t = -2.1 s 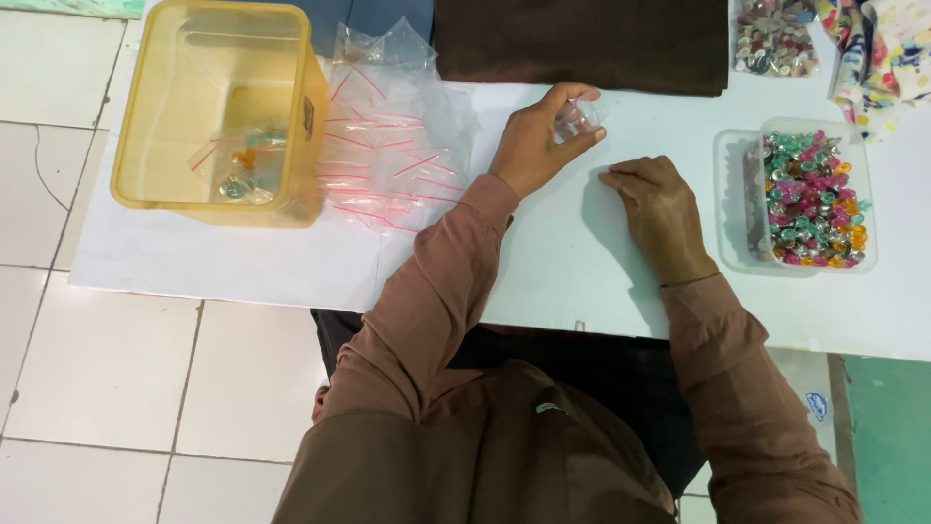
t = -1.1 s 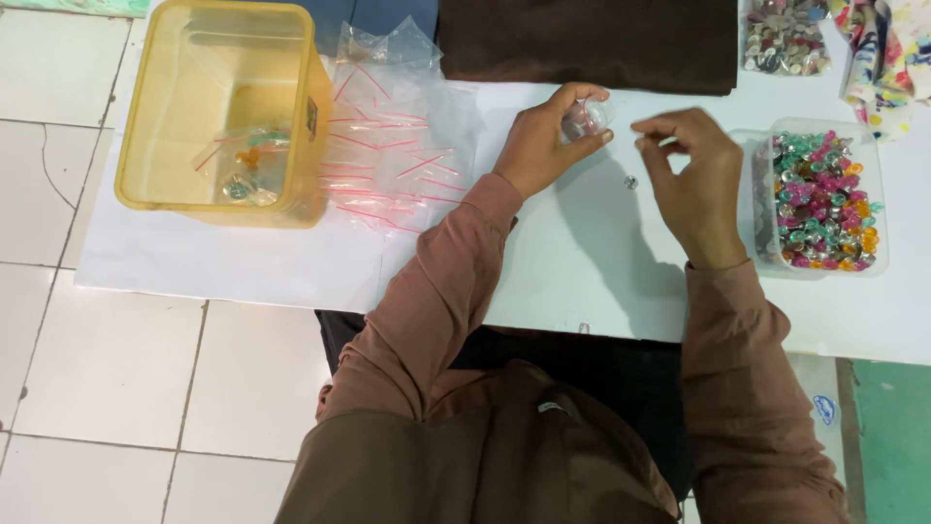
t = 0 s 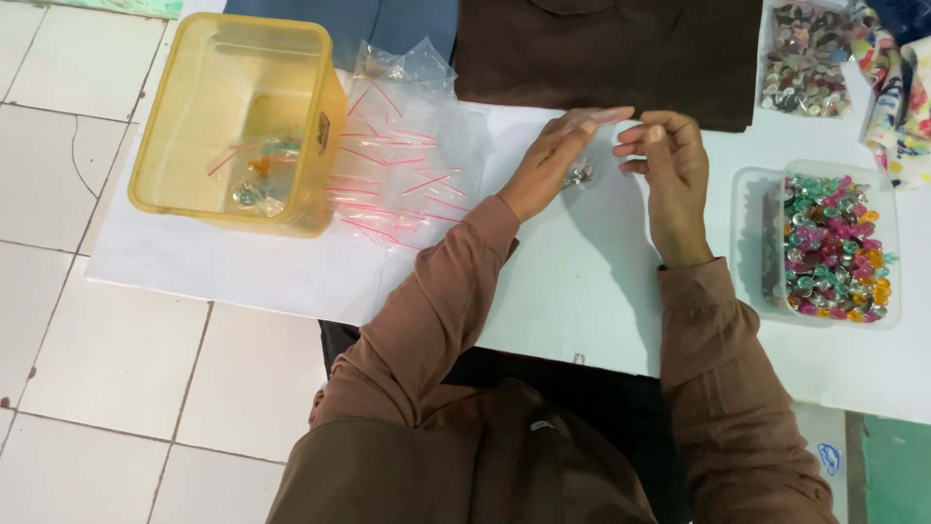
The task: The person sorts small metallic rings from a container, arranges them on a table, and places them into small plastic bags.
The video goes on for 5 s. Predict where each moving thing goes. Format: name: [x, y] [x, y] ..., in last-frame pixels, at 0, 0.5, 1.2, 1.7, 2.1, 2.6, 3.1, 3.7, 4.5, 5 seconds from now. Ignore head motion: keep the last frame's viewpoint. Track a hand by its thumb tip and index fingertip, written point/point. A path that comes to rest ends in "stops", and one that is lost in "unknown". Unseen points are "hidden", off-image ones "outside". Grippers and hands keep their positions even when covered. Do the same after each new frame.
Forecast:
small clear zip bag: [588, 150] [635, 118] [618, 121] [606, 150] [604, 154] [606, 158] [605, 161] [639, 125] [645, 115] [625, 150]
left hand: [599, 120]/[626, 111] [615, 163]/[615, 140] [609, 136]/[608, 119] [612, 134]/[614, 131] [615, 138]/[614, 130] [613, 137]/[613, 136] [612, 137]/[609, 139] [615, 152]/[615, 114] [610, 141]/[608, 97] [603, 134]/[600, 95]
right hand: [658, 130]/[646, 119] [650, 130]/[651, 128] [619, 145]/[624, 136] [630, 137]/[632, 134] [629, 137]/[628, 136] [631, 138]/[629, 141] [628, 140]/[627, 145] [683, 117]/[673, 123] [615, 152]/[632, 131] [632, 145]/[642, 116]

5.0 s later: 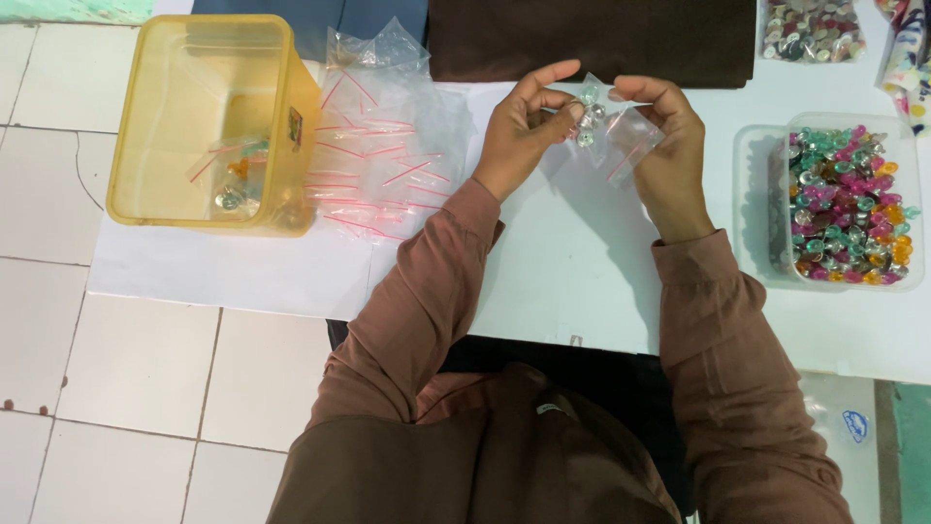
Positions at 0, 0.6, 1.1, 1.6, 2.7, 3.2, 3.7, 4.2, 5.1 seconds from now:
small clear zip bag: [608, 124] [600, 120] [601, 121] [583, 135] [539, 186] [226, 138] [231, 177] stops
left hand: [580, 109]/[576, 66] [580, 107]/[578, 69] [587, 116]/[588, 83] [569, 120]/[571, 91] [512, 182]/[522, 158] [156, 133]/[134, 149] [187, 146]/[190, 131] [454, 125]/[454, 91] [848, 223]/[869, 216]
right hand: [613, 118]/[620, 85] [591, 127]/[604, 98] [596, 122]/[608, 101] [579, 147]/[593, 113] [536, 207]/[542, 210] [225, 158]/[215, 150] [283, 220]/[233, 193] [663, 249]/[667, 210] [881, 238]/[872, 211]

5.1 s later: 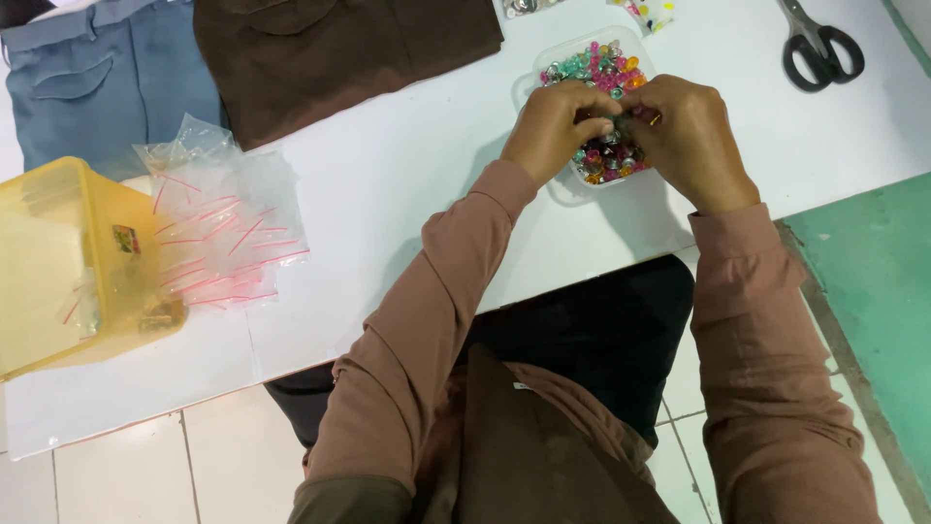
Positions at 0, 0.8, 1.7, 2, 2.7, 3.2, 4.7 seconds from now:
handful of shiny silver buttons: hidden hidden [600, 109] [585, 123] [567, 122] hidden hidden
left hand: [610, 124]/[620, 112] [606, 90]/[607, 76] [593, 70]/[626, 70] [601, 92]/[613, 63] [570, 92]/[589, 67] [597, 100]/[629, 70] [489, 119]/[512, 98]
right hand: [636, 125]/[616, 108] [616, 131]/[586, 125] [619, 102]/[608, 78] [627, 97]/[613, 88] [624, 111]/[617, 94] [648, 114]/[631, 97] [588, 114]/[584, 108]

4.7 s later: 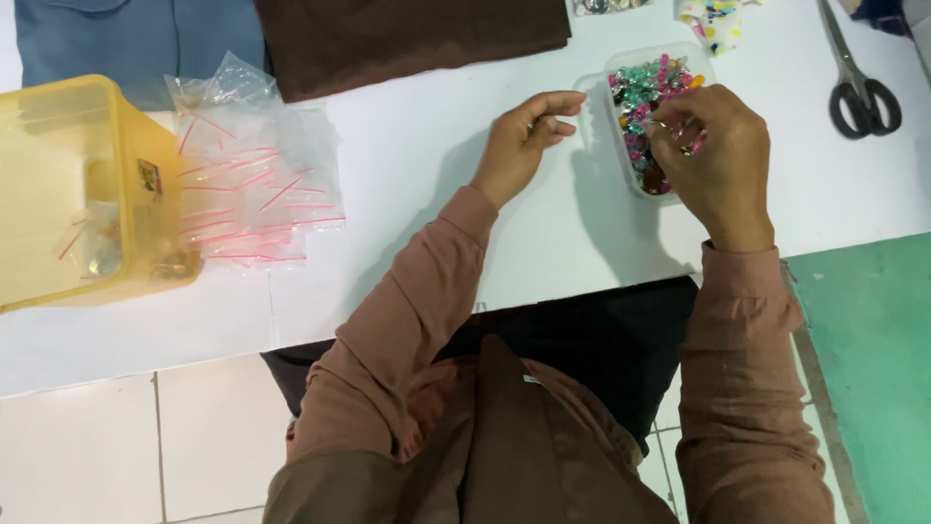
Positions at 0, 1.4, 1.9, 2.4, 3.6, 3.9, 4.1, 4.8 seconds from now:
handful of shiny silver buttons: hidden [436, 142] [439, 145] [439, 138] [455, 136] stops
left hand: [552, 117]/[579, 100] [420, 130]/[431, 93] [447, 163]/[434, 122] [437, 143]/[443, 123] [427, 136]/[448, 122] [426, 128]/[450, 126] [420, 144]/[459, 135] [434, 140]/[438, 134]
right hand: [656, 128]/[658, 122] [483, 135]/[468, 131] [450, 140]/[435, 126] [449, 154]/[448, 130] [460, 136]/[460, 124] [474, 126]/[461, 124] [471, 123]/[458, 119] [459, 135]/[448, 124]

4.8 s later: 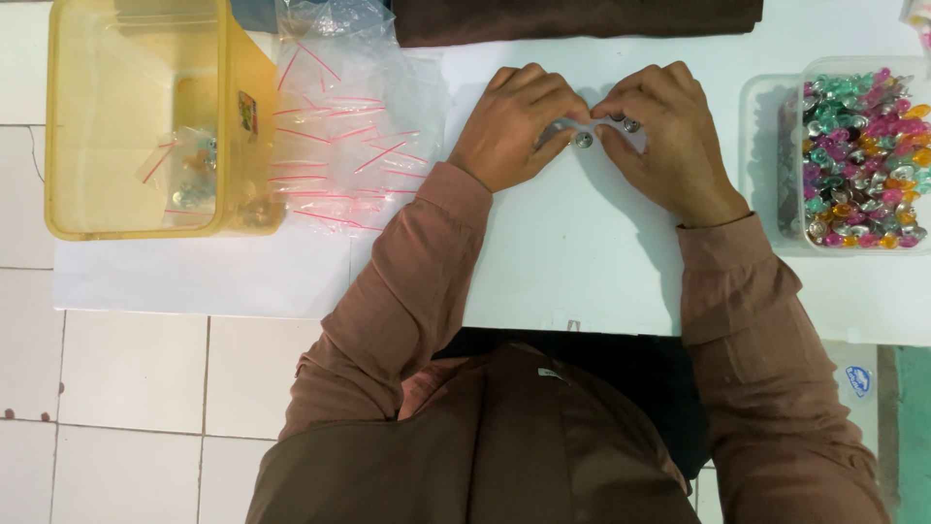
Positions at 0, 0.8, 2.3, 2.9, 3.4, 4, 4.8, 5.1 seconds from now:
handful of shiny silver buttons: [598, 131] [609, 120] [578, 129] [585, 131] [593, 126] [596, 127] [596, 128] [578, 129]
left hand: [571, 129]/[580, 125] [553, 112]/[577, 104] [535, 136]/[541, 112] [566, 145]/[566, 129] [581, 150]/[586, 111] [581, 141]/[590, 106] [577, 142]/[588, 101] [571, 139]/[592, 101]
right hand: [598, 127]/[591, 113] [605, 136]/[602, 93] [584, 145]/[575, 111] [592, 143]/[584, 113] [612, 125]/[598, 109] [615, 128]/[613, 111] [602, 134]/[593, 110] [581, 138]/[573, 121]

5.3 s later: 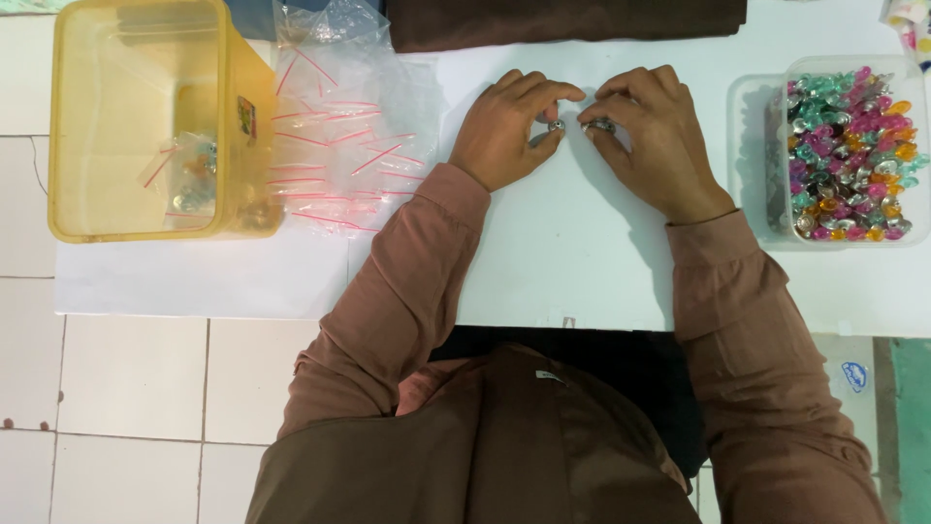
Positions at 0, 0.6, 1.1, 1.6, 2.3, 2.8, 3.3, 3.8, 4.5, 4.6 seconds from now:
handful of shiny silver buttons: [589, 125] [600, 121] [595, 118] [607, 119] [603, 125] [602, 121] stops
left hand: [557, 128]/[579, 102] [564, 135]/[588, 106] [565, 137]/[585, 99] [577, 158]/[595, 127] [571, 152]/[581, 130] [569, 151]/[579, 133] [569, 154]/[582, 131] [564, 152]/[581, 114] [558, 142]/[573, 111] [559, 140]/[570, 111]
right hand: [592, 127]/[584, 116] [620, 138]/[605, 96] [608, 135]/[602, 96] [616, 128]/[609, 109] [597, 132]/[587, 115] [621, 126]/[613, 102] [620, 122]/[607, 100] [627, 123]/[609, 101] [618, 121]/[609, 100] [617, 128]/[611, 101]

